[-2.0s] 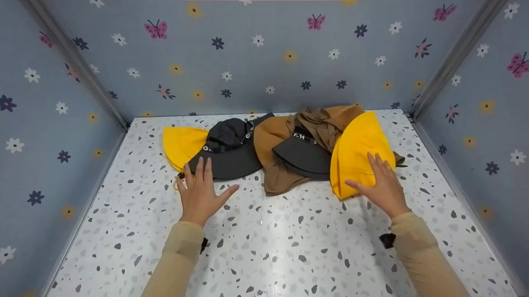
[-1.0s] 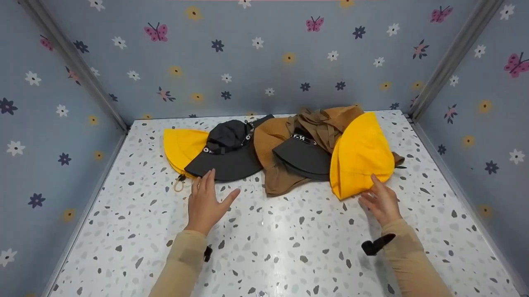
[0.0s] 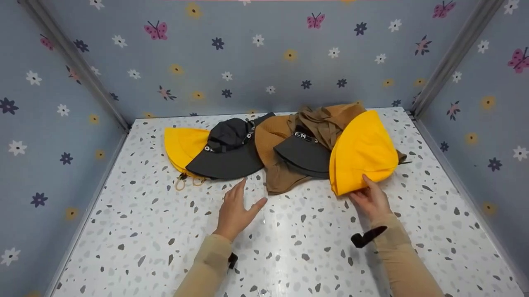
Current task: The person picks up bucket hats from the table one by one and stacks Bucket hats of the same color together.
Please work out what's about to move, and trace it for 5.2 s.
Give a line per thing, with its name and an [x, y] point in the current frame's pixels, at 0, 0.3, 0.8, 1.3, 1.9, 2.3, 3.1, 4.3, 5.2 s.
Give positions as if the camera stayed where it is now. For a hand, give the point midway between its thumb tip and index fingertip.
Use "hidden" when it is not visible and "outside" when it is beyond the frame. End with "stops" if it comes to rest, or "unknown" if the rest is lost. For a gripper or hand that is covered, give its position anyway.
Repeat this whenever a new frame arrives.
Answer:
yellow bucket hat: [363, 152] [362, 151] [362, 149] [361, 148] [351, 153] [346, 152] [316, 167] [302, 180] [280, 169]
left hand: [249, 184] [253, 185] [257, 183] [260, 181] [259, 178] [262, 179] [267, 176] [271, 179] [257, 179]
right hand: [358, 174] [356, 171] [357, 168] [358, 159] [354, 155] [349, 155] [326, 168] [313, 180] [323, 169]

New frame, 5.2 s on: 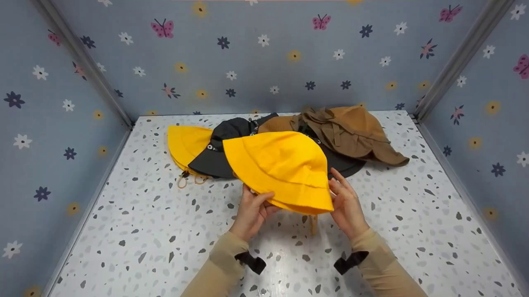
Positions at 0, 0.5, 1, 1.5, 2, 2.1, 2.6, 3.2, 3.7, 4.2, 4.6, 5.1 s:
yellow bucket hat: [283, 169] [275, 170] [275, 175] [276, 176] [276, 177] [276, 177] [274, 181] [270, 187] [260, 194] [257, 201] [254, 205] [244, 213]
left hand: [260, 178] [269, 188] [272, 195] [273, 197] [265, 193] [261, 190] [238, 180] [214, 176] [204, 181] [206, 188] [203, 193] [191, 202]
right hand: [326, 170] [318, 180] [311, 185] [314, 188] [315, 188] [315, 188] [314, 189] [308, 192] [300, 195] [295, 199] [289, 203] [279, 210]

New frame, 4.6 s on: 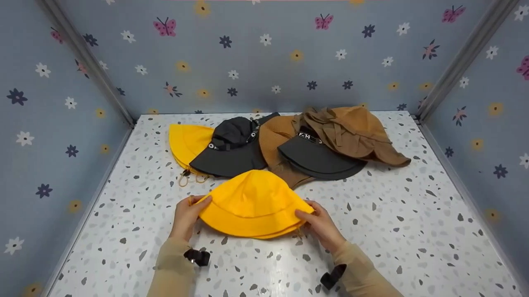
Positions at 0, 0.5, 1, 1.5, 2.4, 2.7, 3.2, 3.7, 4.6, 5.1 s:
yellow bucket hat: [255, 205] [245, 211] [239, 215] [235, 217] [233, 218] [233, 218] [233, 219] [226, 214] stops
left hand: [204, 192] [192, 201] [183, 204] [177, 204] [178, 211] [179, 211] [182, 207] [199, 197] [254, 174] [266, 173]
right hand: [290, 203] [280, 209] [275, 212] [271, 212] [270, 217] stops

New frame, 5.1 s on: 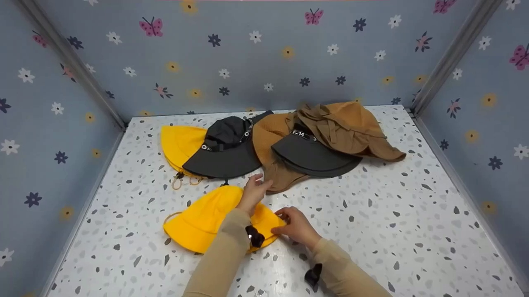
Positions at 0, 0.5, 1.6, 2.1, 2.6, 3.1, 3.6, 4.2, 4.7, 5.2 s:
brown bucket hat with bow: [270, 151] [270, 151] [271, 152] [268, 152] [265, 152] [264, 154] [263, 154] [254, 152] [242, 154] [224, 167]
left hand: [261, 173] [269, 174] [269, 168] [263, 164] [258, 161] [271, 172] [260, 171] [238, 151] [218, 155] [187, 168]
right hand: [267, 219] [267, 219] [268, 214] [285, 182] [291, 171] [285, 173] [286, 174] [288, 173] [273, 167] [260, 164]

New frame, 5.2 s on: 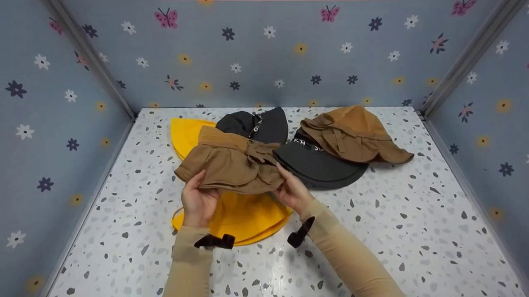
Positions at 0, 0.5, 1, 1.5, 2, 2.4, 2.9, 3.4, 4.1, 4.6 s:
brown bucket hat with bow: [233, 161] [230, 166] [221, 174] [214, 178] [228, 177] [253, 176] [279, 181] [318, 190] [346, 208] [342, 211]
left hand: [197, 160] [186, 164] [168, 153] [156, 152] [164, 154] [191, 154] [218, 161] [254, 173] [278, 197] [269, 200]
right hand: [269, 160] [274, 165] [262, 175] [252, 181] [267, 175] [294, 172] [323, 165] [359, 172] [398, 192] [392, 200]

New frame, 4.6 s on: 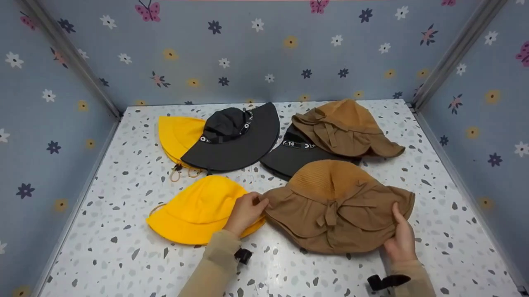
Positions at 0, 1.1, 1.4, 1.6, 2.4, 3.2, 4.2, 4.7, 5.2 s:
right hand: [385, 194] [377, 208] [379, 207] [382, 205] [387, 202] [379, 164] [366, 152] [362, 144] [358, 139]

